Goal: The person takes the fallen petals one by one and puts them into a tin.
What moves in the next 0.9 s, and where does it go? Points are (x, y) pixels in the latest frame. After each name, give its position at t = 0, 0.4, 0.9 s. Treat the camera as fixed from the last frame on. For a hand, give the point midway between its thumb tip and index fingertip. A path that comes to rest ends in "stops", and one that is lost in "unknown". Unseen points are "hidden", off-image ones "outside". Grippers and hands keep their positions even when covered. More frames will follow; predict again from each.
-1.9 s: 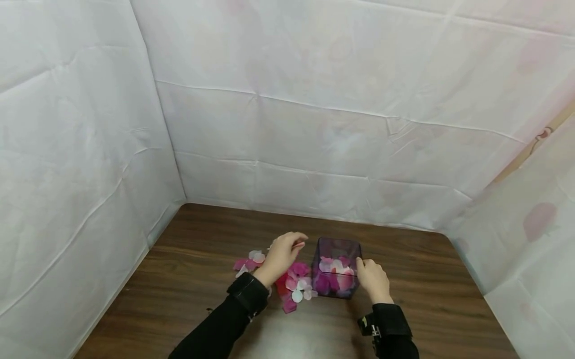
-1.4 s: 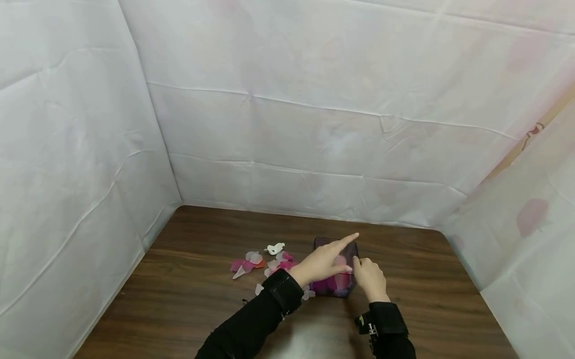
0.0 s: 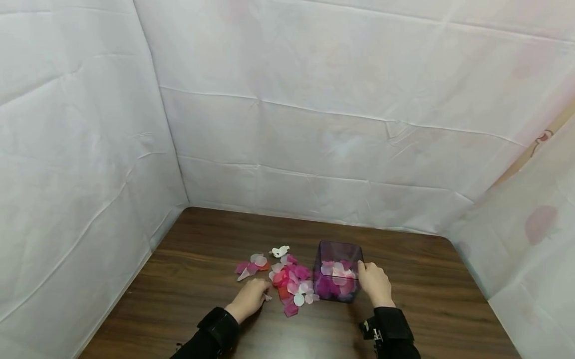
white petal: (268, 297) (300, 281) (345, 258)
left hand: (266, 298) (298, 273) (342, 257)

